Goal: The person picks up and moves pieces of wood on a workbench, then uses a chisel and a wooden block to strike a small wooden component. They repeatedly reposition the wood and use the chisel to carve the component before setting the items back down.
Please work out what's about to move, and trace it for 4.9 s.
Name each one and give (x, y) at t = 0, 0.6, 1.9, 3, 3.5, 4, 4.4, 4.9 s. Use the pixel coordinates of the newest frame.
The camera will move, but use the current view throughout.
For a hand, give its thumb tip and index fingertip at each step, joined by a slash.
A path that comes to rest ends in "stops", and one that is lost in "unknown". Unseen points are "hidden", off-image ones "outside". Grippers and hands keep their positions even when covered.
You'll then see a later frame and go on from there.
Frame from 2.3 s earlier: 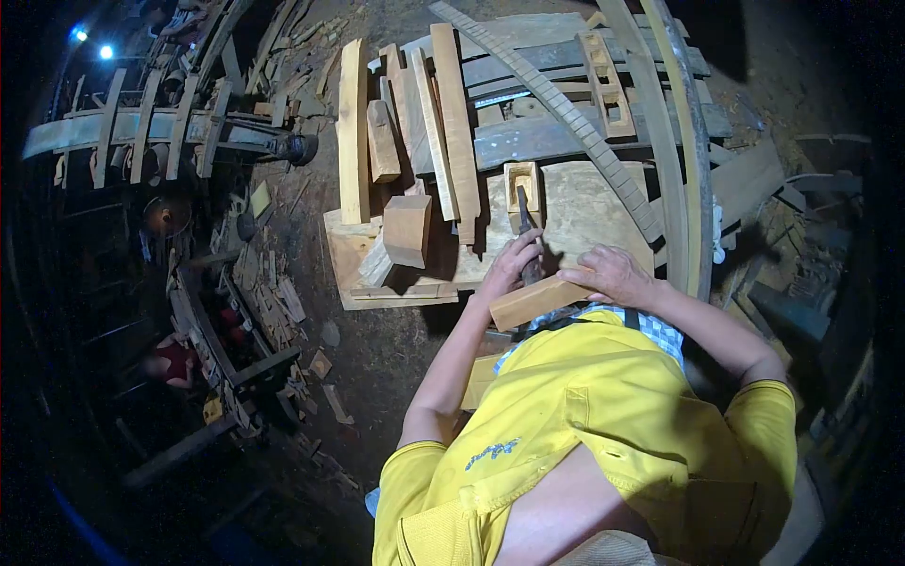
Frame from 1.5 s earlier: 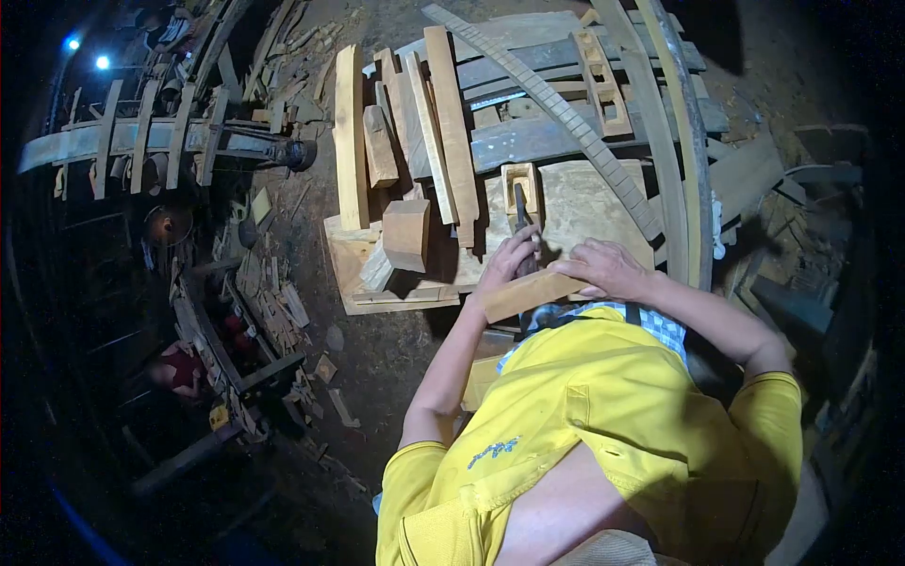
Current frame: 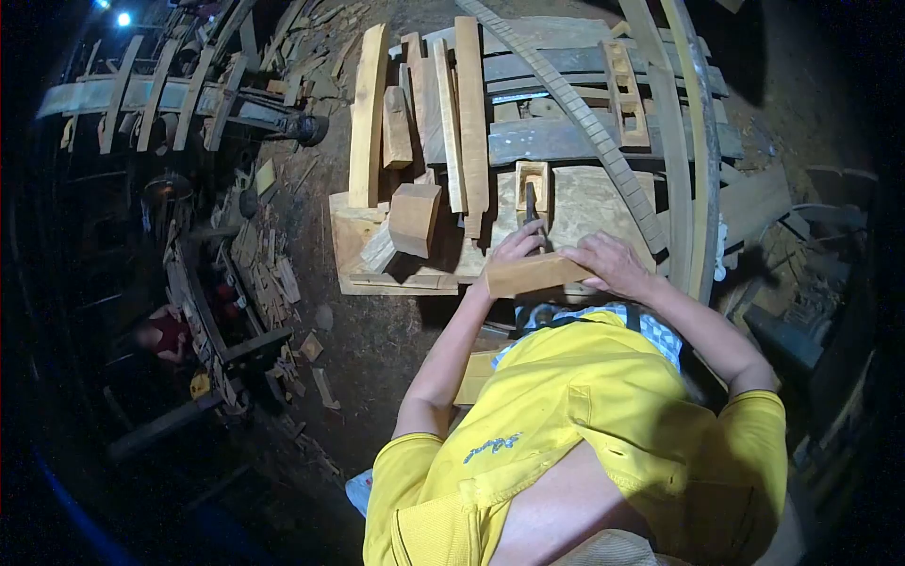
dark-handled chisel: (534, 226) (529, 223) (551, 180) (519, 226) (581, 219) (611, 208) (609, 208) (602, 204)
rectangular wooden striking block: (539, 273) (543, 272) (648, 187) (656, 186) (697, 185) (736, 202) (740, 205) (691, 211)
small mortised wooden component: (533, 192) (533, 192) (533, 192) (541, 207) (552, 209) (539, 208) stops
left hand: (540, 262)/(541, 244) (538, 251)/(536, 229) (570, 189)/(561, 173) (535, 225)/(551, 195) (600, 224)/(611, 201) (630, 213)/(640, 197) (627, 212)/(636, 198) (621, 210)/(628, 198)
right hand: (585, 283)/(563, 250) (592, 281)/(571, 244) (650, 230)/(672, 196) (656, 229)/(677, 200) (691, 224)/(714, 202) (722, 236)/(746, 223) (719, 240)/(741, 228) (677, 242)/(698, 220)

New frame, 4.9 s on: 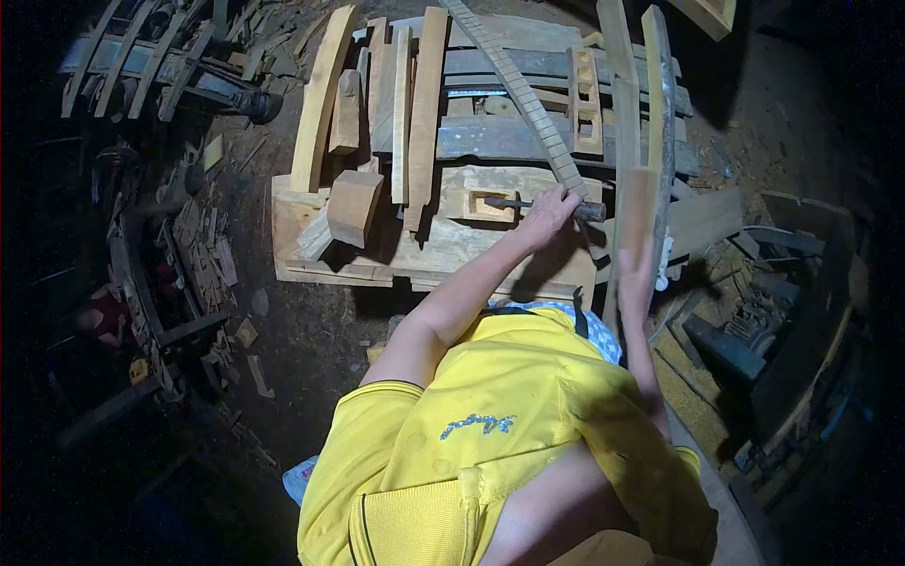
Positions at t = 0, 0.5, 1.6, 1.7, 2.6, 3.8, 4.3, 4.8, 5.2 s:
dark-handled chisel: (547, 207) (551, 202) (539, 199) (545, 198) (542, 201) (533, 199) (527, 205) (506, 205) (494, 211)
rectangular wooden striking block: (639, 222) (653, 210) (639, 203) (653, 201) (609, 219) (611, 201) (589, 198) (559, 206) (547, 219)
left hand: (566, 215)/(575, 203) (569, 210)/(576, 190) (560, 209)/(567, 188) (565, 207)/(572, 185) (567, 213)/(573, 190) (552, 208)/(558, 190) (549, 215)/(548, 194) (522, 214)/(517, 192) (515, 218)/(512, 203)
right hand: (621, 250)/(645, 231) (644, 244)/(667, 228) (628, 234)/(651, 219) (640, 232)/(664, 218) (608, 254)/(627, 231) (604, 232)/(628, 208) (589, 243)/(603, 222) (558, 251)/(576, 224) (543, 268)/(565, 237)

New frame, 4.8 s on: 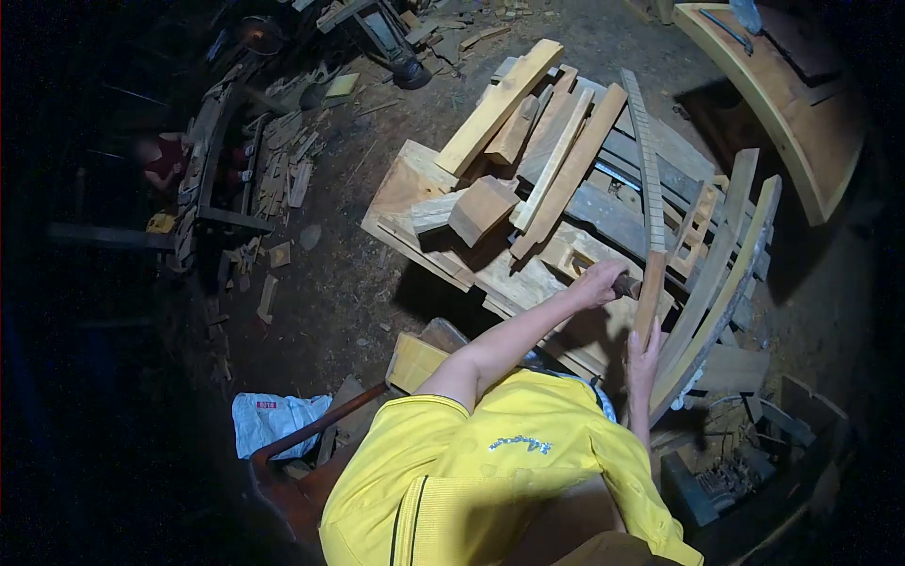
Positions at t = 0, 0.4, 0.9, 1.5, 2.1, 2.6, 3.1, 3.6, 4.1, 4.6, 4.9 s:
dark-handled chisel: (609, 279) (600, 278) (606, 279) (606, 282) (621, 278) (616, 285) (611, 279) (601, 259) (608, 263) (607, 273) (610, 287)
rectangular wooden striking block: (649, 300) (640, 304) (646, 308) (647, 314) (603, 304) (676, 338) (649, 322) (699, 340) (643, 308) (673, 325) (645, 326)
left hand: (617, 292)/(624, 273) (612, 292)/(617, 280) (616, 296)/(622, 285) (619, 299)/(629, 285) (624, 296)/(632, 283) (624, 304)/(630, 293) (623, 294)/(632, 284) (612, 272)/(613, 262) (620, 276)/(622, 264) (616, 287)/(624, 277) (618, 302)/(623, 294)
right hand: (633, 333)/(652, 320) (621, 339)/(644, 325) (623, 339)/(647, 333) (623, 342)/(651, 337) (588, 343)/(620, 325) (644, 354)/(670, 356) (622, 349)/(648, 347) (658, 357)/(681, 356) (616, 339)/(648, 335) (631, 346)/(662, 349) (616, 352)/(645, 350)

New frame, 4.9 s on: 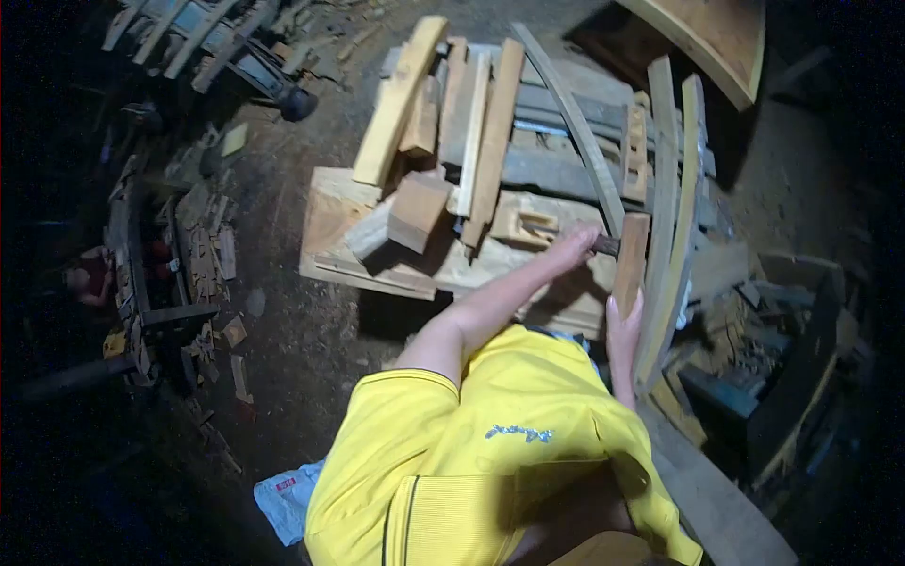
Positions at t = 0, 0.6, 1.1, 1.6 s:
rectangular wooden striking block: (629, 263) (729, 301) (670, 284) (623, 269)
left hand: (590, 251)/(593, 240) (606, 255)/(611, 246) (603, 250)/(606, 242) (596, 246)/(600, 239)
right hand: (611, 300)/(637, 286) (699, 316)/(712, 315) (644, 306)/(657, 304) (606, 301)/(630, 290)

